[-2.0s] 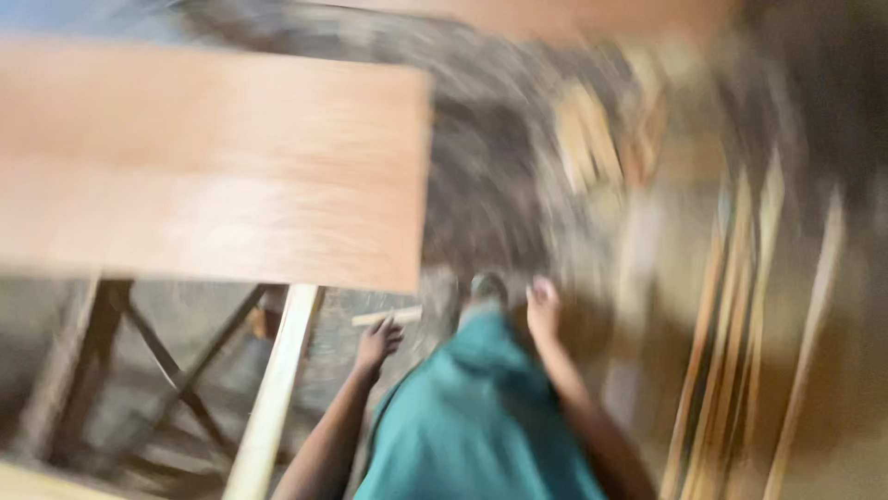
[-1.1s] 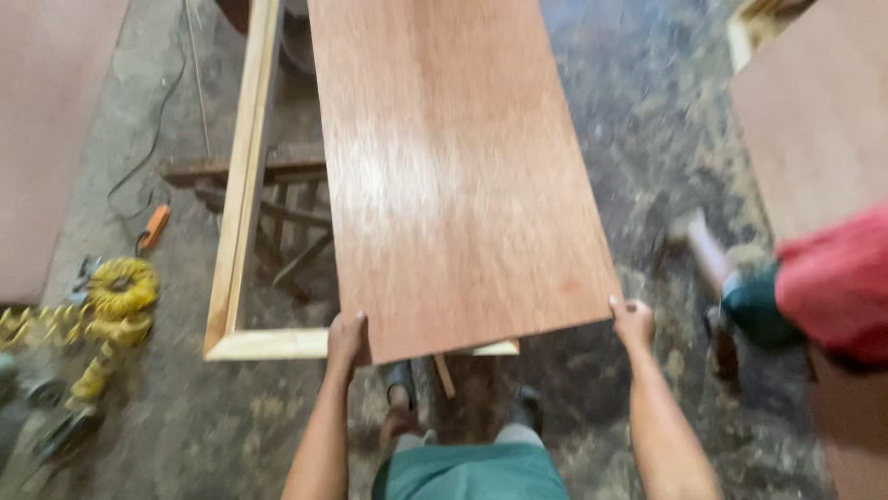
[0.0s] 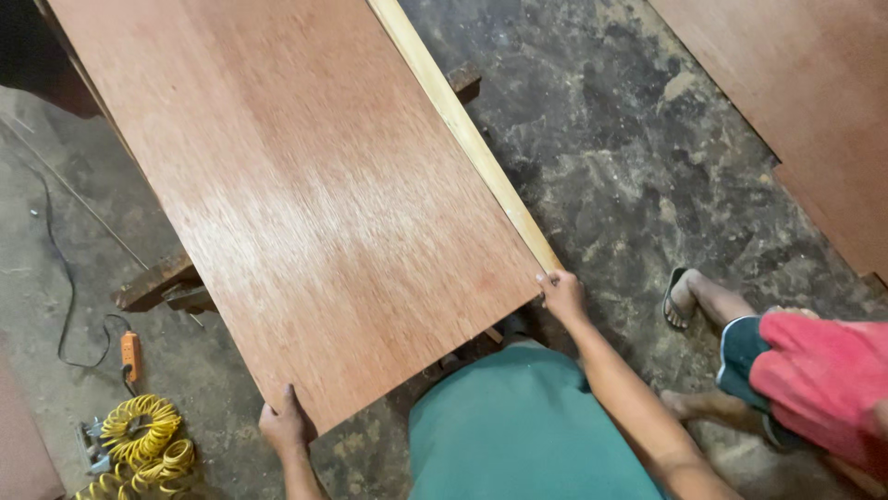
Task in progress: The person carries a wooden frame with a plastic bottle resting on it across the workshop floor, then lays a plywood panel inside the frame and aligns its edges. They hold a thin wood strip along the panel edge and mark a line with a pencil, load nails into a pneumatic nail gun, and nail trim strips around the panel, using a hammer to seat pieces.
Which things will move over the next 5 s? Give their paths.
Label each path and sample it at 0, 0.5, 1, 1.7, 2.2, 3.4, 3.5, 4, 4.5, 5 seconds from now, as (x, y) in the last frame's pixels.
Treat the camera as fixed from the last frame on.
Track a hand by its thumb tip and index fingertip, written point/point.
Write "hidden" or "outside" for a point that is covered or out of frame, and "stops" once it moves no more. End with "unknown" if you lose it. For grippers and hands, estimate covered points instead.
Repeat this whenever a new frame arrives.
reddish plywood panel: (298, 187) (305, 199) (303, 208) (294, 208) (298, 222) (320, 254) (315, 255) (325, 252) (310, 269) (310, 269)
left hand: (286, 384)/(283, 391) (277, 394)/(276, 399) (271, 402)/(273, 407) (264, 408)/(264, 413) (258, 412)/(261, 418) (256, 425)/(262, 431) (262, 426)/(265, 431) (299, 403)/(273, 415) (318, 444)/(323, 464) (308, 428)/(318, 425)
right hand: (537, 277)/(542, 290) (536, 292)/(541, 301) (538, 308)/(542, 316) (530, 296)/(533, 303) (531, 290)/(533, 297) (527, 325)/(551, 318) (527, 326)/(555, 320) (534, 282)/(555, 283) (540, 278)/(554, 279) (540, 278)/(554, 279)

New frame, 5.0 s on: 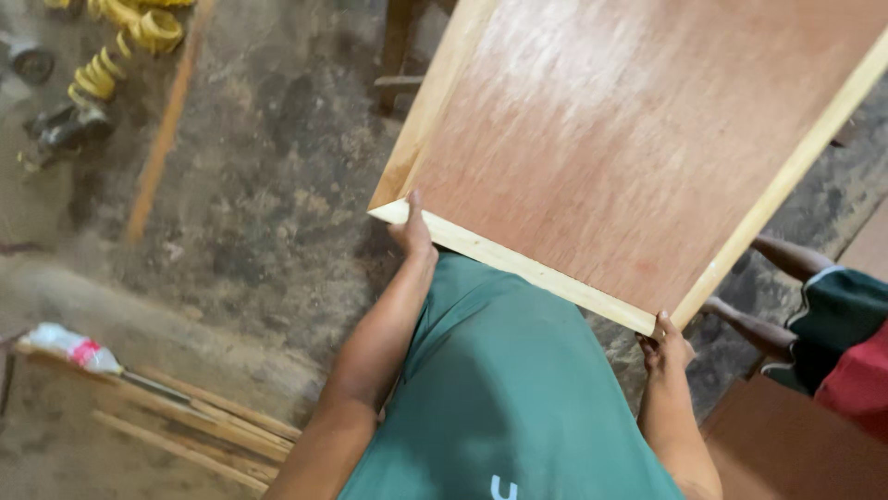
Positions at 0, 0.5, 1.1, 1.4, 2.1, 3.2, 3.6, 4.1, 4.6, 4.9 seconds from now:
left hand: (415, 190)/(411, 192) (449, 232)/(453, 237) (600, 334)/(640, 270) (598, 299)/(640, 263) (603, 295)/(650, 251) (571, 270)/(613, 240) (564, 283)/(604, 246) (576, 284)/(607, 249) (606, 279)/(626, 251) (590, 259)/(591, 226)
right hand: (663, 308)/(661, 316) (651, 306)/(657, 316) (620, 297)/(631, 314) (612, 292)/(622, 302) (640, 271)/(652, 271) (711, 292)/(697, 299) (755, 253)/(739, 257) (740, 244)/(730, 255) (647, 271)/(642, 268) (642, 269)/(657, 256)

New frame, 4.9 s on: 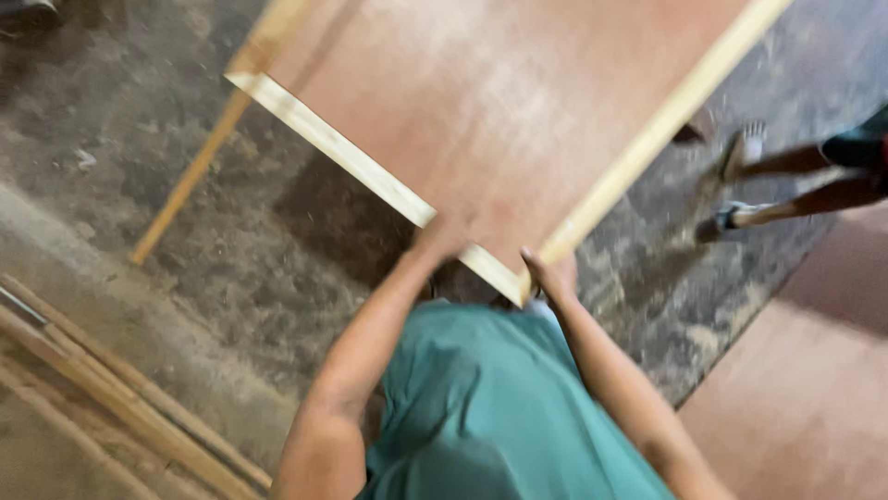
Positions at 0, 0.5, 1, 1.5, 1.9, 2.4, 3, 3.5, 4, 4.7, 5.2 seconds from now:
left hand: (467, 220)/(470, 185) (312, 86)/(278, 66) unknown
right hand: (523, 252)/(543, 246) (534, 274)/(552, 264) (519, 278)/(556, 263) (524, 277)/(560, 267) (525, 264)/(562, 254) (520, 259)/(561, 256) (537, 260)/(560, 246) (539, 260)/(559, 252) (542, 256)/(559, 253) (544, 258)/(558, 255) (561, 251)/(557, 251)

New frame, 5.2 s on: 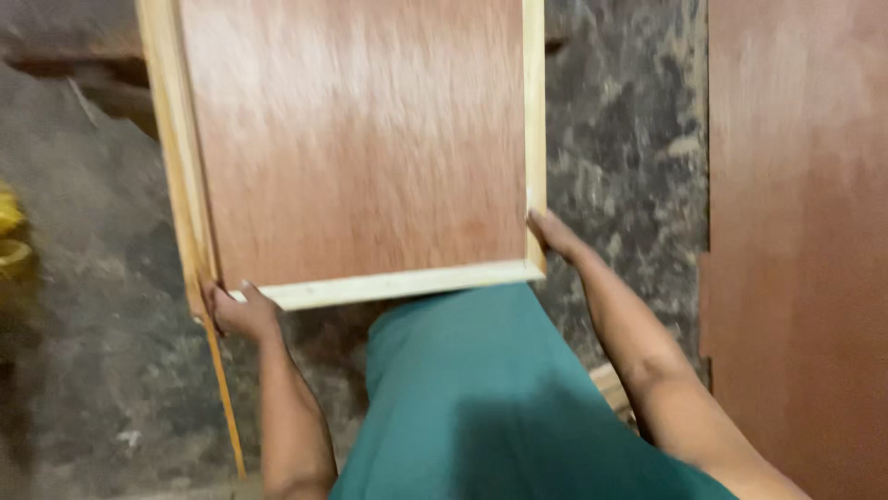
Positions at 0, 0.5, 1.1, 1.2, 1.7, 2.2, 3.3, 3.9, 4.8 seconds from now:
long thin light wood strip: (191, 222) (191, 222) (191, 222) (191, 222) (191, 222) (153, 203) (181, 217) (197, 264) (185, 195)
left hand: (244, 279)/(210, 279) (250, 286)/(204, 285) (251, 295)/(204, 313) (249, 295)/(209, 316) (315, 291)/(307, 296) (209, 261)/(162, 254) (250, 255)/(242, 242) (246, 284)/(246, 258) (261, 275)/(249, 251)
right hand: (523, 208)/(519, 206) (533, 199)/(523, 207) (533, 195)/(525, 205) (534, 194)/(526, 204) (531, 194)/(526, 205) (526, 203)/(529, 211) (509, 239)/(542, 243) (331, 268)/(334, 244) (292, 305)/(269, 267)

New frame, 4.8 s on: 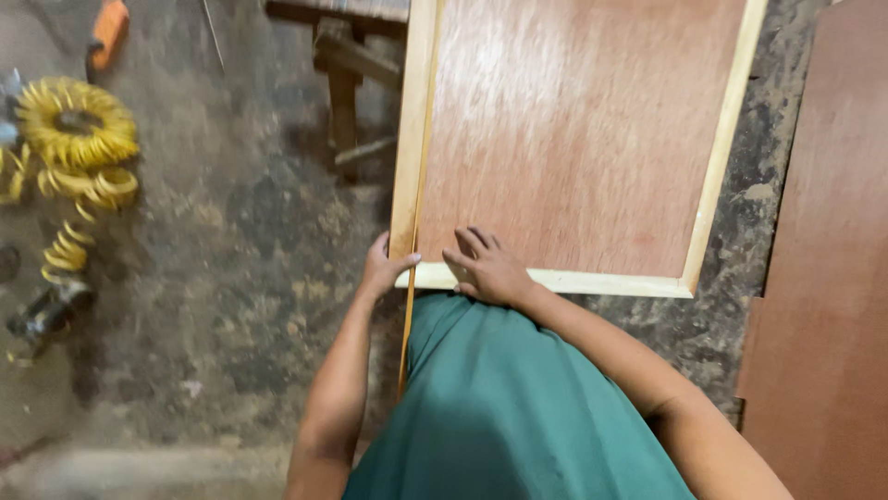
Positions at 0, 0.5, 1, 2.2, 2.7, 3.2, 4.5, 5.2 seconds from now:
long thin light wood strip: (422, 174) (425, 128) (426, 131) (427, 101) (429, 84) (429, 71) (408, 224) (408, 240)
black pencil: hidden hidden hidden hidden hidden hidden (771, 177) (564, 240)
left hand: (420, 256)/(404, 230) (416, 251)/(402, 227) (418, 253)/(403, 228) (425, 212)/(406, 192) (425, 209)/(406, 190) (427, 197)/(410, 177) (386, 269)/(343, 266) (498, 336)/(488, 330)
right hand: (461, 290)/(447, 251) (453, 281)/(446, 238) (412, 200)/(425, 140) (415, 195)/(424, 138) (416, 193)/(427, 136) (419, 177)/(421, 125) (711, 178)/(725, 169) (549, 247)/(538, 253)

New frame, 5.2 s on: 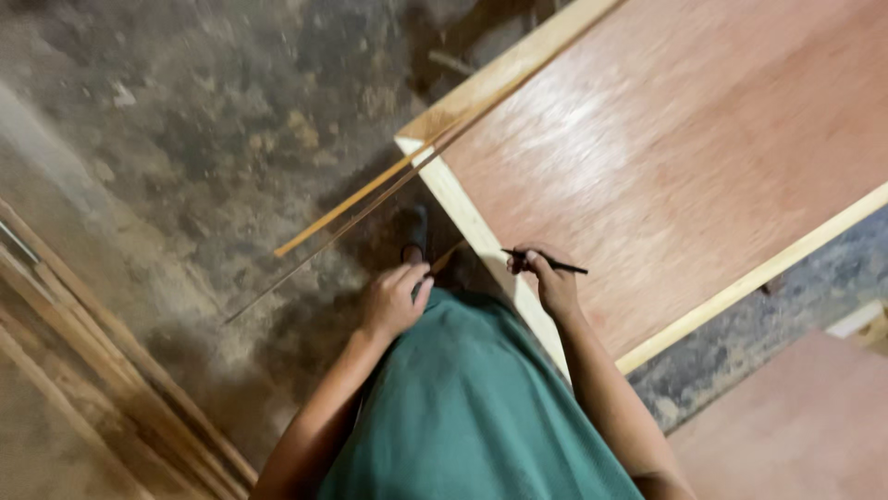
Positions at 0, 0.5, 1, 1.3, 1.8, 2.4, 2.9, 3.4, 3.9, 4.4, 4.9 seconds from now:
long thin light wood strip: (444, 132) (444, 132) (532, 75) (510, 93) (588, 144) stops
black pencil: (547, 261) (564, 263) (556, 271) (552, 267) (550, 272) (544, 268) (546, 269) (547, 274) (547, 272) (547, 275) (544, 268)
left hand: (428, 277)/(424, 266) (409, 215)/(406, 196) (380, 167)/(364, 135) (383, 170)/(368, 142) (377, 183)/(365, 158) (425, 221)/(406, 196) (397, 177)/(368, 131) (390, 154)/(359, 111) (403, 163)/(391, 148) (422, 172)/(412, 172) (421, 177)/(410, 169)
right hand: (531, 255)/(518, 253) (553, 255)/(537, 252) (547, 263)/(533, 261) (543, 259)/(528, 256) (539, 264)/(528, 259) (534, 259)/(523, 257) (536, 260)/(525, 258) (537, 265)/(526, 262) (535, 264)/(525, 260) (535, 267)/(524, 264) (535, 257)/(530, 249)

